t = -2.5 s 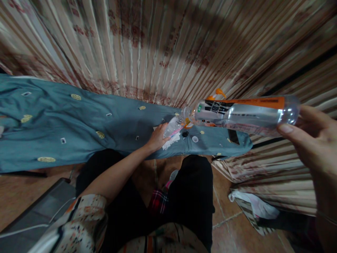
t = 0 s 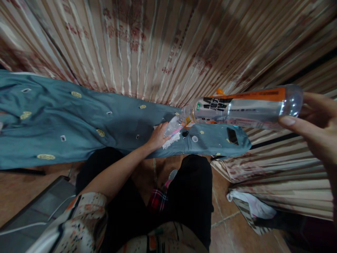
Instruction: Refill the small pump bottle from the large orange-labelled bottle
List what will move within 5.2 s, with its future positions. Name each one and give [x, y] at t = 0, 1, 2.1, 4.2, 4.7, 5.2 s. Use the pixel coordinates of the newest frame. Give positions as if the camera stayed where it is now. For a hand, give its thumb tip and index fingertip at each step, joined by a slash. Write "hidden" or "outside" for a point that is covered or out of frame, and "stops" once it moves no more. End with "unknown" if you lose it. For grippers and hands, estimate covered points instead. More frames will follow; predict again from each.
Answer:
large clear bottle with orange label: [245, 109] [244, 106] [237, 127] [123, 100] [130, 108] [134, 106]
left hand: [170, 137]/[170, 124] [170, 137]/[170, 123] [170, 137]/[170, 123] [137, 118]/[111, 99] [139, 125]/[113, 103] [141, 130]/[111, 108]
right hand: [277, 124]/[278, 98] [274, 122]/[280, 93] [263, 139]/[262, 129] [139, 128]/[130, 132] [164, 157]/[152, 159] [188, 149]/[183, 146]

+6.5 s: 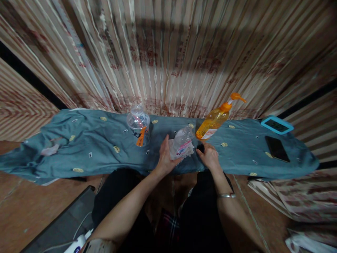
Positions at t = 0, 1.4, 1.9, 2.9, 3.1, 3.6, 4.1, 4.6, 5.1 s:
black bottle cap: [201, 148] [191, 128] stops
left hand: [182, 159]/[168, 135] [184, 149]/[174, 129] stops
right hand: [196, 147]/[199, 142] [192, 131]/[186, 127] [189, 132]/[183, 121] [186, 130]/[189, 125] [190, 131]/[187, 127] [186, 130]/[191, 127] [190, 131]/[188, 128] stops

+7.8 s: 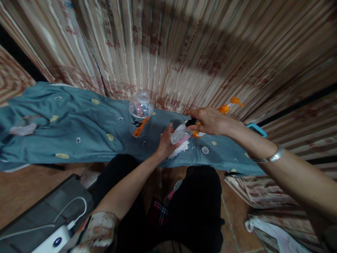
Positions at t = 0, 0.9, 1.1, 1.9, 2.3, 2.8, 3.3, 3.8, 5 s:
black bottle cap: [191, 122] [191, 123] [191, 122] [189, 123] [189, 123] [186, 124] [182, 124] [183, 124] [185, 123]
white paper tissue: [179, 147] [179, 147] [179, 147] [179, 147] [179, 147] [177, 149] [183, 144] [190, 137] [193, 129]
right hand: [187, 126]/[188, 119] [188, 127]/[187, 121] [187, 126]/[191, 122] [186, 127]/[189, 124] [194, 134]/[193, 132] [179, 139]/[181, 135] unknown

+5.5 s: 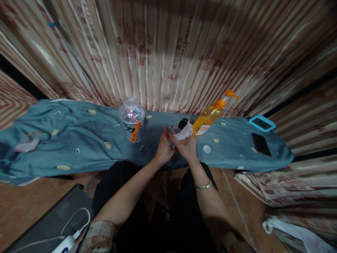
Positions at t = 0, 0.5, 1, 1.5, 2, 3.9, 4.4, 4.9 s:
black bottle cap: [183, 124] [186, 126] [186, 123] [190, 125] [190, 125] [189, 124] [188, 124] [179, 122]
white paper tissue: [184, 132] [190, 135] [180, 137] [187, 138] [187, 137] [193, 148] [196, 131] [183, 144]
left hand: [178, 147]/[168, 126] [180, 150]/[171, 126] [178, 148]/[174, 130] [187, 152]/[172, 127] [183, 152]/[171, 129] [193, 170]/[192, 156] [189, 161]/[181, 141] [181, 147]/[167, 134]
right hand: [170, 136]/[181, 122] [175, 141]/[183, 124] [177, 137]/[189, 122] [183, 131]/[184, 126] [182, 131]/[185, 127] [186, 144]/[185, 139] [195, 125]/[181, 124] [174, 138]/[174, 133]

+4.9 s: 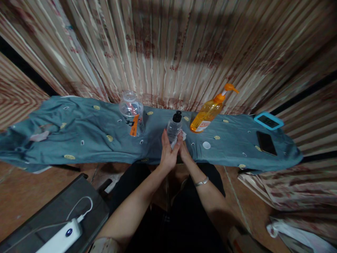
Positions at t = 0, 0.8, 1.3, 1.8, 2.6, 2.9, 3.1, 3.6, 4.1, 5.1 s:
small clear bottle with pink label: [174, 131] [174, 133] [174, 134] [168, 132] [154, 127] [154, 127] [158, 127] [191, 129] [202, 129] hidden
black bottle cap: [177, 117] [176, 119] [177, 121] [169, 118] [153, 111] [151, 111] [155, 110] [197, 114] [212, 115] hidden
white paper tissue: [181, 138] [173, 127] [176, 135] [178, 139] [173, 146] stops
left hand: [179, 142]/[166, 129] [180, 144]/[163, 124] [179, 144]/[164, 124] [177, 139]/[165, 128] [164, 131]/[152, 121] [165, 130]/[152, 121] [168, 131]/[155, 121] [199, 136]/[187, 119] [203, 145]/[193, 131] [193, 151]/[194, 135]

